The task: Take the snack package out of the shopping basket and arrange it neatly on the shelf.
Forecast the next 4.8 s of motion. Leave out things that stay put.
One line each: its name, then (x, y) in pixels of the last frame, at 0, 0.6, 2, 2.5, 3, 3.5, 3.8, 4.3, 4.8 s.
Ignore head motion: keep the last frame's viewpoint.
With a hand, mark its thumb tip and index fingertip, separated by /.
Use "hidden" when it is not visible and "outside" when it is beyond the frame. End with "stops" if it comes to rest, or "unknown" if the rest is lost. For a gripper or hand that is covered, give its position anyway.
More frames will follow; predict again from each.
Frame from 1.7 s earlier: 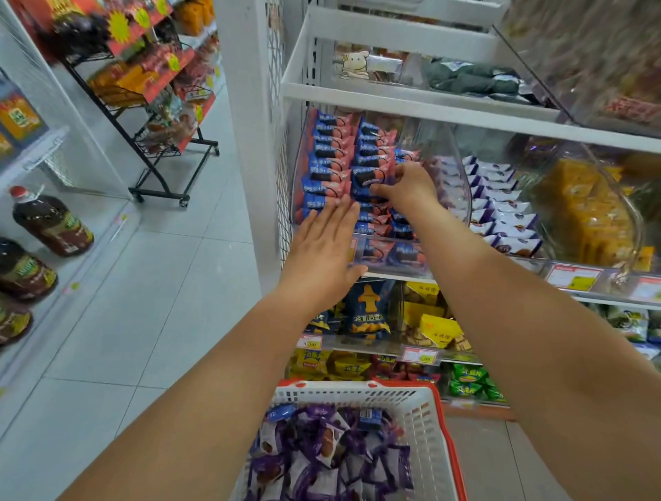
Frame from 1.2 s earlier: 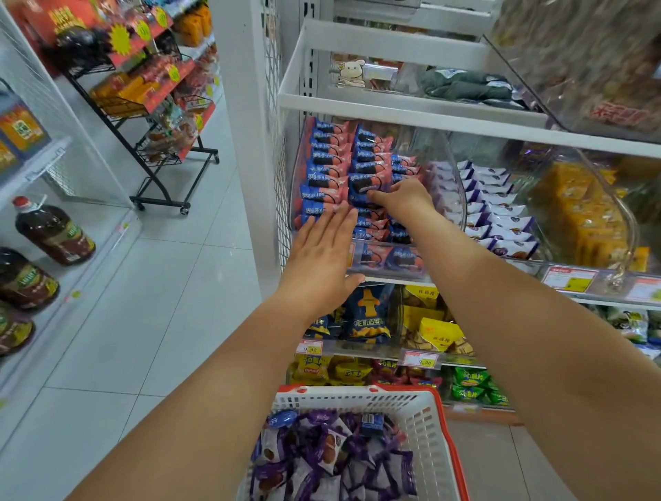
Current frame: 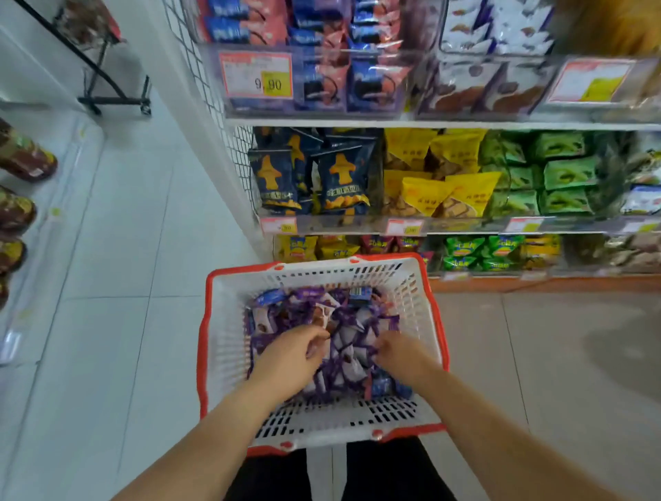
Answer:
pink and blue cookie packet: (379, 386) (371, 363) (308, 107) outside outside outside stops
left hand: (328, 344)/(332, 330) (316, 351)/(320, 347) (294, 108)/(298, 98) (308, 60)/outside (309, 65)/outside (306, 80)/outside (336, 244)/(337, 219) (309, 332)/(315, 330) (286, 348)/(291, 345)
right hand: (373, 354)/(376, 353) (354, 371)/(367, 353) (313, 138)/(322, 128) (313, 8)/(335, 15) outside/(350, 16) (346, 33)/(356, 14) (363, 224)/(365, 220) (367, 340)/(372, 342) (351, 308)/(368, 289)

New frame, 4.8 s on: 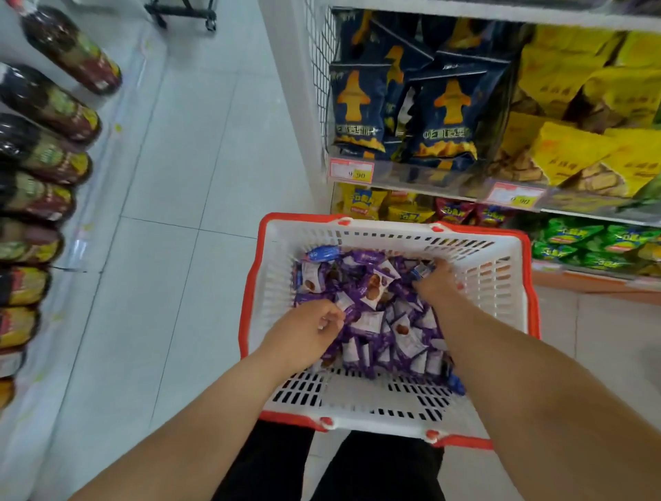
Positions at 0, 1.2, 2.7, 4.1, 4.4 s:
pink and blue cookie packet: (421, 272) (408, 231) outside hidden hidden
left hand: (340, 318)/(345, 317) (418, 228)/(424, 205) outside (393, 336)/(397, 309) (377, 338)/(384, 305)
right hand: (411, 283)/(435, 265) (470, 201)/(427, 220) outside (434, 300)/(435, 287) (424, 303)/(429, 288)

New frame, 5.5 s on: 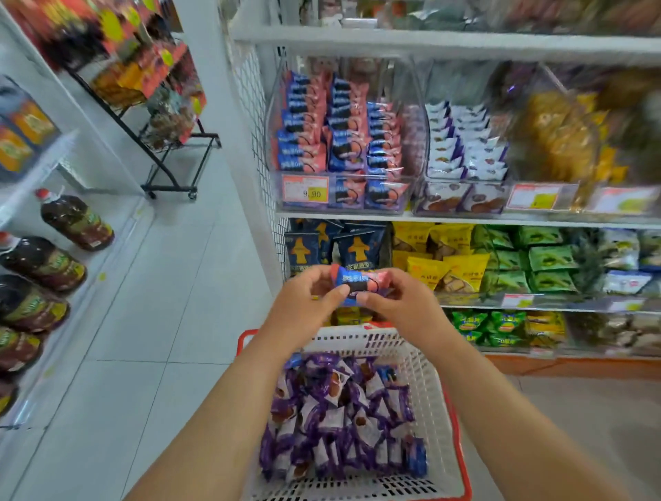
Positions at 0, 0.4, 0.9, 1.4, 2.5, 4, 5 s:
pink and blue cookie packet: (362, 281) (354, 146) (353, 149) (349, 152) hidden (351, 151) (351, 151)
pink and blue cookie packet: (416, 456) (416, 456) hidden hidden (414, 459) (347, 311) (357, 170)
left hand: (345, 284)/(346, 271) (332, 217)/(325, 187) (352, 190)/(353, 152) (352, 197)/(349, 157) (358, 386)/(360, 377) (344, 310)/(346, 306) (338, 180)/(338, 167)
right hand: (355, 291)/(367, 289) (355, 152)/(369, 151) (350, 161)/(369, 166) (350, 163)/(359, 146) (404, 430)/(403, 426) (350, 320)/(359, 310) (367, 139)/(376, 158)

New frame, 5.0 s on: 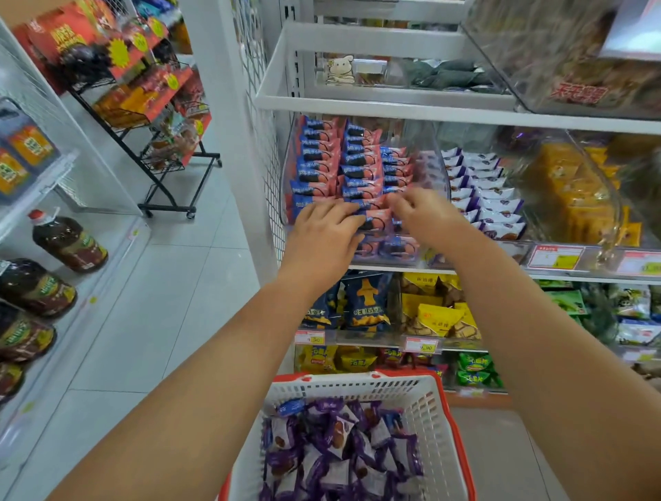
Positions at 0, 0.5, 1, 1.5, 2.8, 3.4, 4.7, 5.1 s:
left hand: (354, 235)/(355, 220) (363, 224)/(357, 196) (367, 224)/(359, 193) (359, 187)/(351, 164) (334, 179)/(339, 164) (342, 181)/(343, 166) (346, 155)/(350, 156) (344, 152)/(341, 172)
right hand: (386, 194)/(393, 210) (387, 178)/(392, 188) (360, 178)/(369, 182) (376, 160)/(380, 171) (364, 201)/(364, 180) (395, 154)/(388, 143) (368, 146)/(363, 136) (386, 136)/(381, 138)

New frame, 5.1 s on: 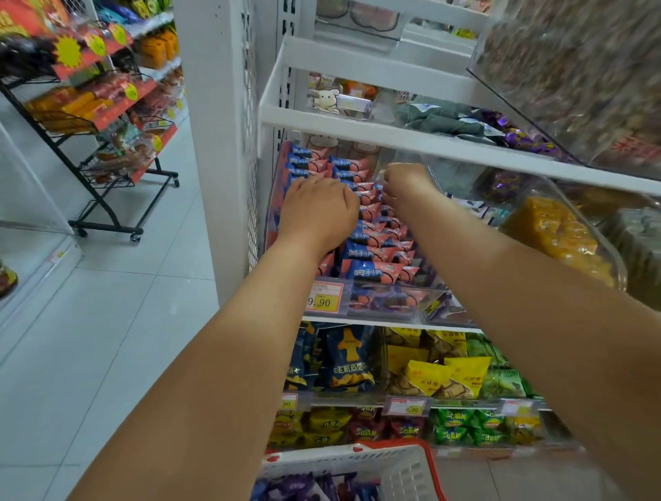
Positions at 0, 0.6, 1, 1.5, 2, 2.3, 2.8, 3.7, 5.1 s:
pink and blue cookie packet: (249, 495) (249, 495) (249, 495) (249, 495) outside outside (327, 413) (384, 168) (377, 172)
left hand: (342, 187)/(336, 209) (343, 267)/(320, 226) (312, 479)/(317, 450) outside outside outside (314, 452)/(316, 409) (396, 177)/(382, 162) (390, 171)/(376, 155)
right hand: (383, 174)/(378, 174) (428, 250)/(431, 225) (369, 440)/(364, 445) outside outside outside (344, 451)/(331, 446) (443, 264)/(449, 232) (442, 270)/(451, 234)

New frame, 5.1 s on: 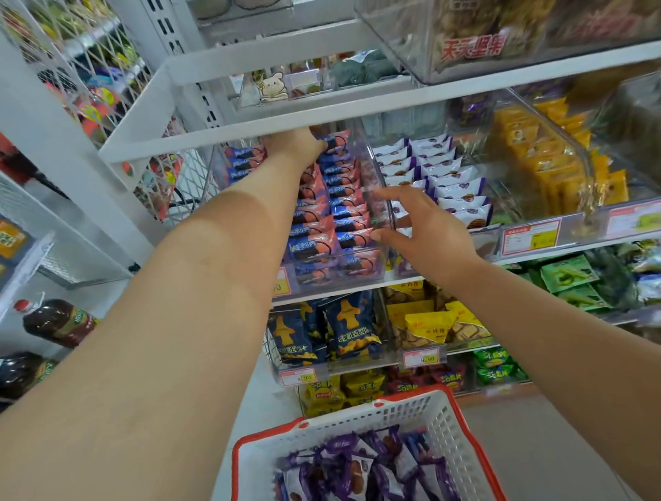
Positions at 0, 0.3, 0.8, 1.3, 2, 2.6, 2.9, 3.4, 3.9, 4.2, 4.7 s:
pink and blue cookie packet: (334, 142) (341, 153) (341, 140) stops
pink and blue cookie packet: (270, 500) (270, 500) (270, 500) (270, 500) (277, 482) (295, 440) (322, 334) (331, 144) (341, 146) stops
left hand: (329, 140)/(314, 129) (333, 155)/(329, 144) (293, 351)/(298, 339) outside/(246, 498) outside/(236, 492) (296, 436)/(295, 403) (339, 344)/(323, 330) (330, 155)/(323, 133) (338, 152)/(338, 138) (337, 154)/(320, 143) (339, 155)/(331, 136)
right hand: (375, 226)/(376, 188) (373, 229)/(374, 186) (329, 380)/(322, 374) outside (274, 495)/(284, 463) (298, 446)/(299, 419) (335, 341)/(343, 325) (393, 177)/(384, 157) (395, 179)/(388, 165) stops

